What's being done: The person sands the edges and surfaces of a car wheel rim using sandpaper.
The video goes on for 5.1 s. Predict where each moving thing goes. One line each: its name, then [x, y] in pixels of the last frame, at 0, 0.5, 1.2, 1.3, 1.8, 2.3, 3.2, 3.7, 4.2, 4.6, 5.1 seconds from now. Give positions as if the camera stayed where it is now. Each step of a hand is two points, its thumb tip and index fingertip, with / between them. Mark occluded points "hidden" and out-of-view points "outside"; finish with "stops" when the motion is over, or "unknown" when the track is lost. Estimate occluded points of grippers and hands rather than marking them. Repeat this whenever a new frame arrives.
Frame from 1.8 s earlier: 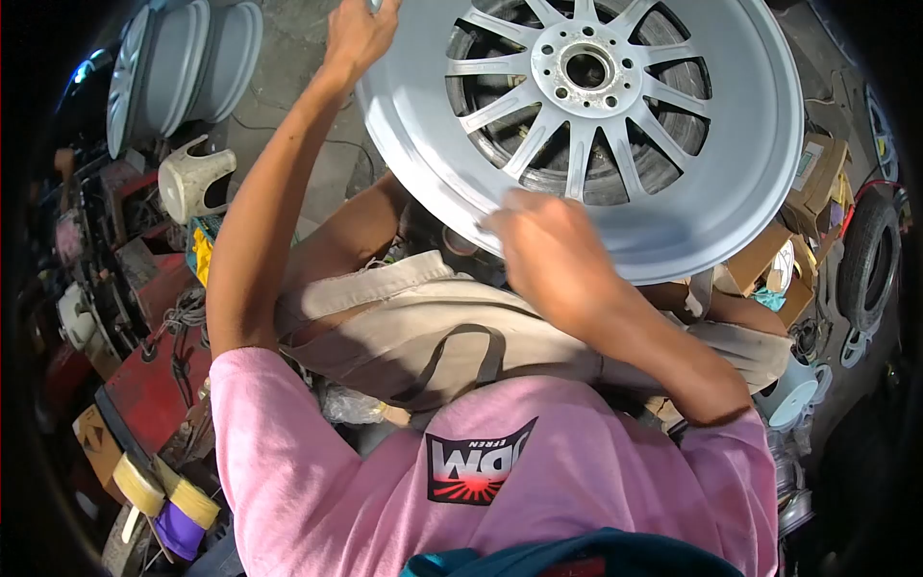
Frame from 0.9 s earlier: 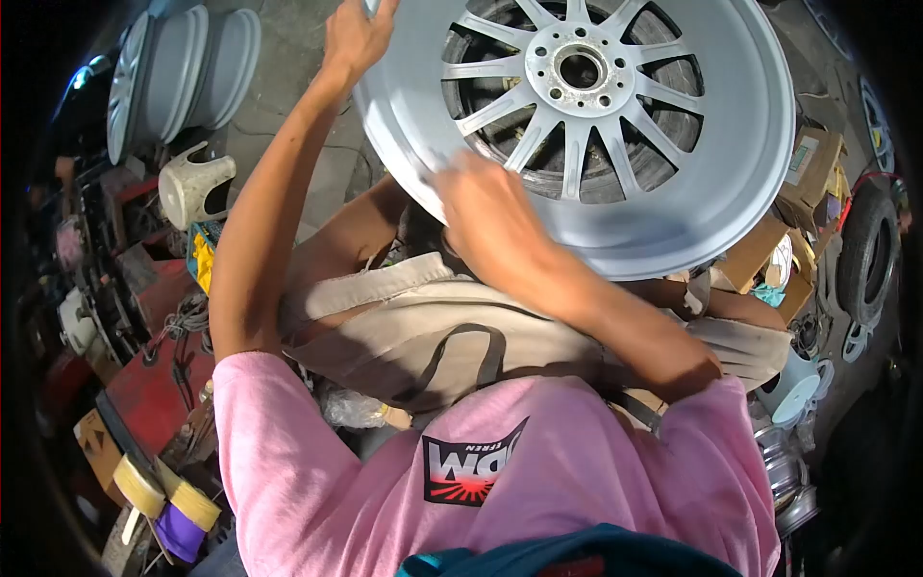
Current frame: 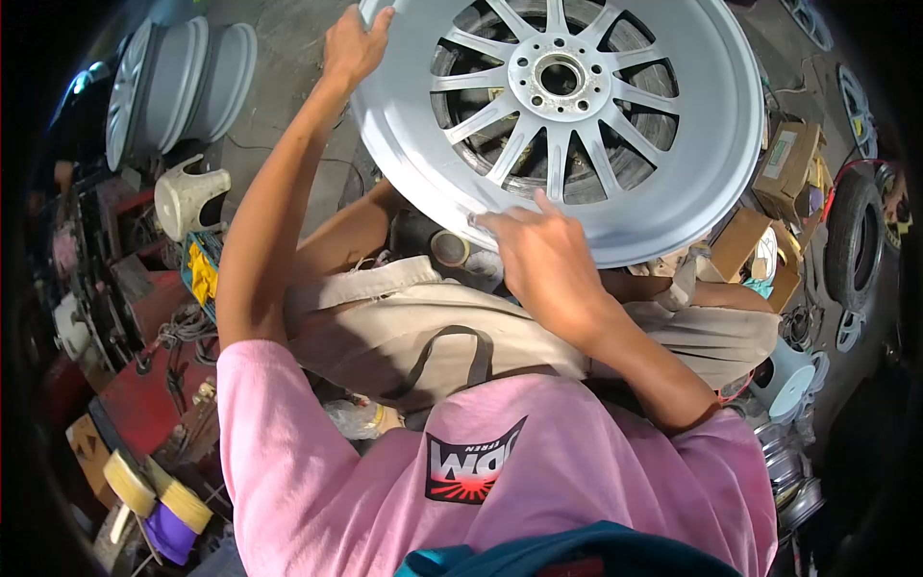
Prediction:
folded piece of sandpaper: [480, 222] [562, 153] [556, 170] [551, 174] [506, 221] [470, 205] [487, 207] [421, 146] [415, 119] [428, 178] [422, 191]
left hand: [392, 12]/[360, 26] [351, 174]/[357, 148] [372, 218]/[378, 196] [325, 212]/[320, 166] [361, 218]/[361, 168] [315, 116]/[320, 117] [296, 113]/[303, 109] [300, 116]/[307, 108] [301, 113]/[308, 113] [361, 162]/[370, 157] [334, 154]/[350, 145]
right hand: [506, 239]/[474, 216] [568, 148]/[556, 138] [539, 175]/[552, 146] [537, 179]/[547, 148] [483, 235]/[499, 219] [448, 227]/[472, 219] [458, 232]/[479, 209] [398, 180]/[418, 153] [390, 139]/[421, 111] [416, 194]/[431, 172] [420, 211]/[433, 192]

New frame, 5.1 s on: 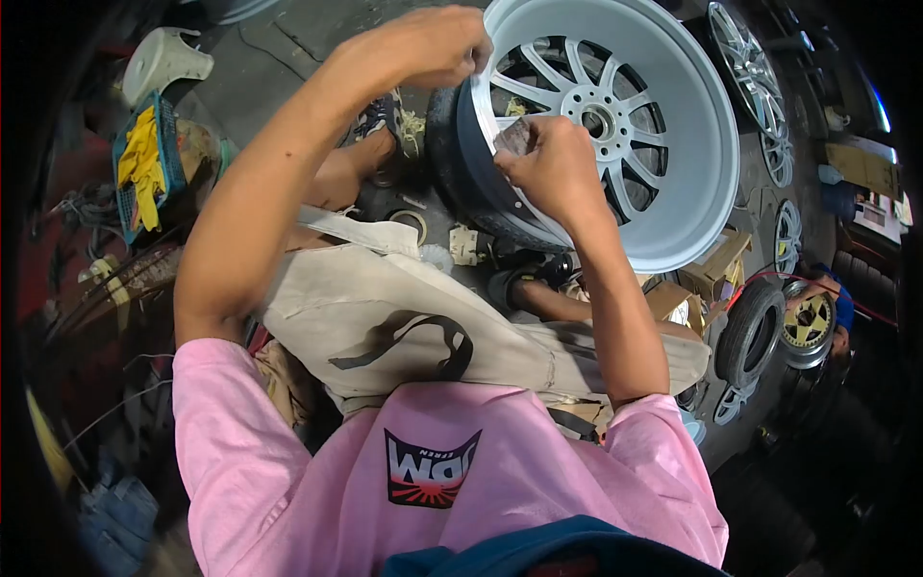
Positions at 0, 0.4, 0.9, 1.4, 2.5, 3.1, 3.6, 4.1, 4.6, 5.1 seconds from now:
folded piece of sandpaper: [513, 140] [501, 113] [496, 82] [576, 191] [517, 120] [544, 153] [532, 167] [541, 188] [556, 149] [538, 111]
left hand: [457, 63]/[466, 67] [421, 16]/[437, 13] [439, 14]/[456, 13] [406, 17]/[427, 16] [437, 30]/[455, 28] [435, 24]/[456, 24] [428, 32]/[450, 30] [427, 33]/[451, 30] [424, 34]/[447, 34] [438, 34]/[457, 31]
right hand: [506, 154]/[517, 147] [486, 134]/[503, 127] [484, 99]/[497, 94] [566, 195]/[570, 193] [495, 128]/[506, 129] [522, 161]/[526, 160] [513, 171]/[525, 177] [517, 184]/[533, 181] [537, 150]/[551, 146] [533, 123]/[540, 109]

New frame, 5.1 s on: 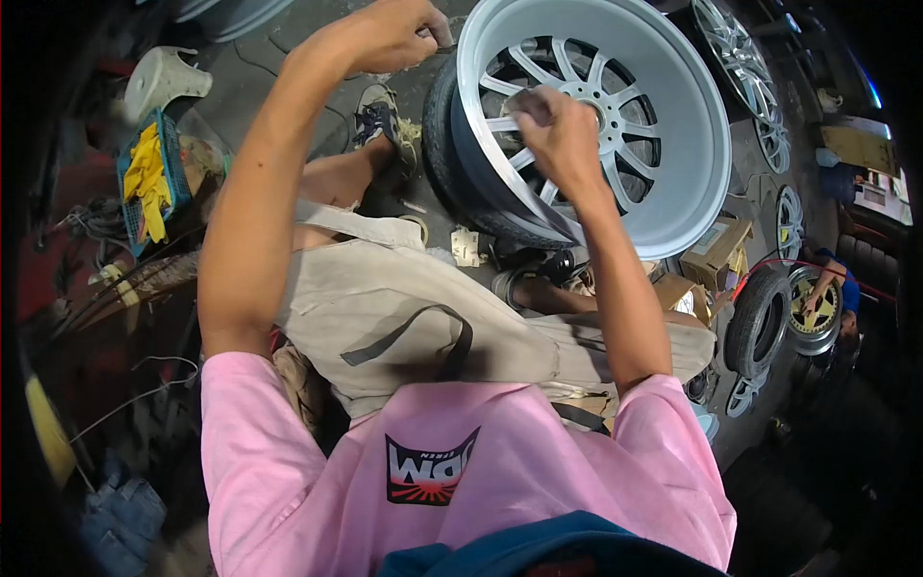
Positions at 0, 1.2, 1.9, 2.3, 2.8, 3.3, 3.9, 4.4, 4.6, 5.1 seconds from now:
folded piece of sandpaper: [525, 107] [524, 71] [542, 171] [529, 176] [498, 123] [501, 129] [480, 82] [493, 118] [480, 91] [549, 178]
left hand: [423, 39]/[442, 36] [425, 43]/[446, 39] [488, 149]/[493, 152] [473, 118]/[475, 124] [434, 41]/[454, 39] [452, 37]/[468, 36] [420, 27]/[438, 22] [424, 26]/[443, 21] [433, 34]/[452, 31] [416, 42]/[440, 38]
right hand: [521, 118]/[527, 105] [483, 75]/[519, 63] [542, 179]/[550, 173] [527, 189]/[534, 176] [502, 150]/[508, 139] [506, 138]/[512, 132] [474, 99]/[488, 96] [483, 129]/[495, 118] [480, 109]/[488, 101] [533, 190]/[550, 185]

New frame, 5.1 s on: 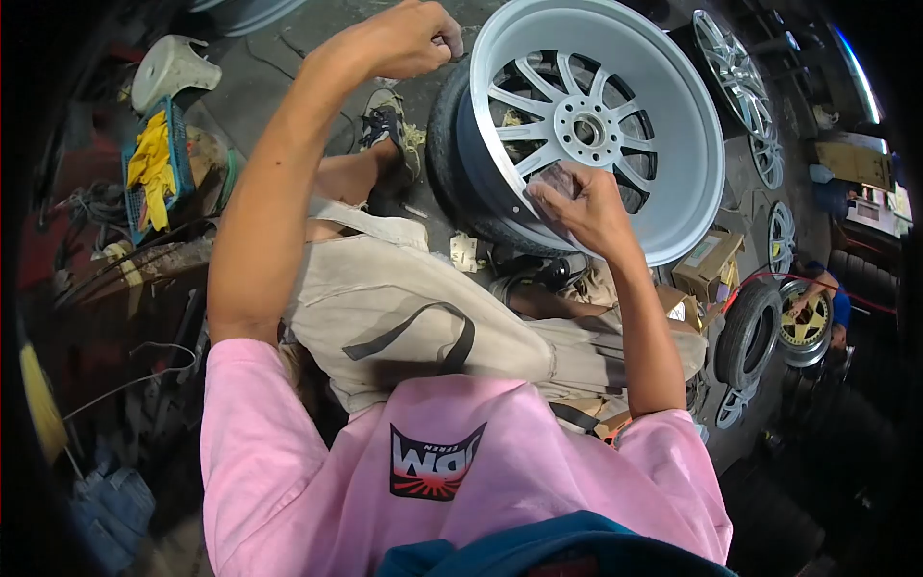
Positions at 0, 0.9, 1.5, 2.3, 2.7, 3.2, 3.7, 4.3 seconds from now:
folded piece of sandpaper: [552, 185] [522, 144] [519, 138] [518, 131] [510, 99] [514, 118] [510, 111] [527, 143]
right hand: [538, 195]/[553, 192] [501, 149]/[517, 149] [497, 130]/[505, 136] [496, 135]/[509, 137] [490, 110]/[503, 109] [494, 123]/[504, 125] [489, 114]/[505, 116] [503, 152]/[520, 157]

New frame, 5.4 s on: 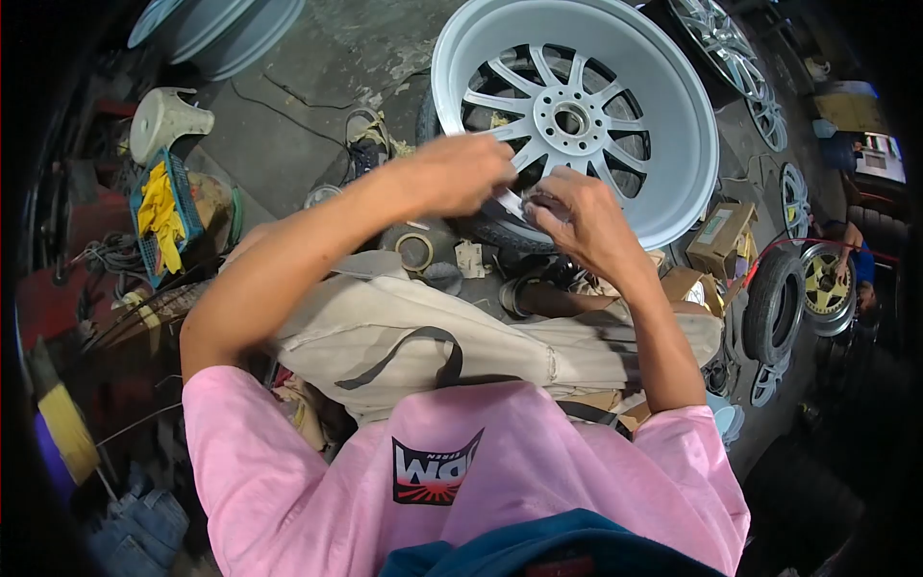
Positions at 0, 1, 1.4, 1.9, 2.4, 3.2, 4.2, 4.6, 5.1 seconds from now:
folded piece of sandpaper: [542, 206] [567, 137] [559, 187] [545, 197] [568, 196] [523, 189] [491, 160] [504, 165] [480, 147]
left hand: [479, 186]/[492, 181] [445, 182]/[471, 142] [454, 148]/[473, 139] [436, 112]/[466, 109] [465, 29]/[446, 33] [481, 24]/[467, 22] stops
right hand: [540, 213]/[543, 199] [555, 141]/[560, 139] [560, 188]/[552, 174] [559, 212]/[545, 194] [572, 212]/[566, 191] [544, 207]/[526, 183] [517, 193]/[503, 162] [526, 189]/[508, 163] [500, 173]/[487, 145]

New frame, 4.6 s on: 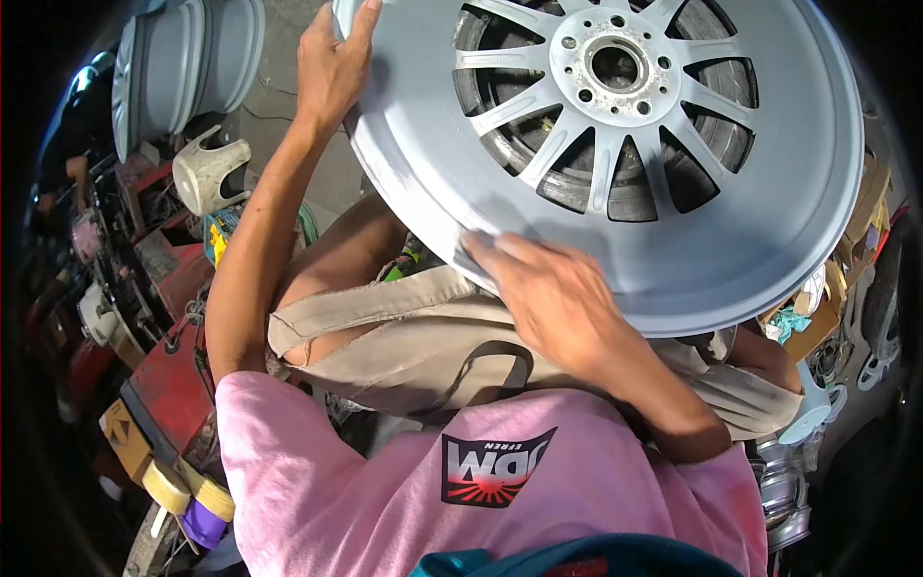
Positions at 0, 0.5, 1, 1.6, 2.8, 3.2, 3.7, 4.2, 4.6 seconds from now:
folded piece of sandpaper: [473, 247] [439, 220] [456, 233] [441, 215] [412, 181] [498, 155] [513, 257] [504, 228] [450, 148]
left hand: [373, 1]/outside [373, 2]/[364, 1] [375, 2]/[366, 0] [371, 3]/outside [373, 3]/[360, 1] [380, 6]/[357, 18] [381, 5]/[360, 13] [369, 4]/outside [371, 4]/outside
right hand: [509, 279]/[480, 239] [475, 251]/[450, 209] [482, 260]/[464, 230] [472, 249]/[455, 217] [427, 200]/[435, 202] [509, 174]/[499, 151] [507, 238]/[533, 252] [505, 243]/[498, 208] [425, 157]/[444, 121]

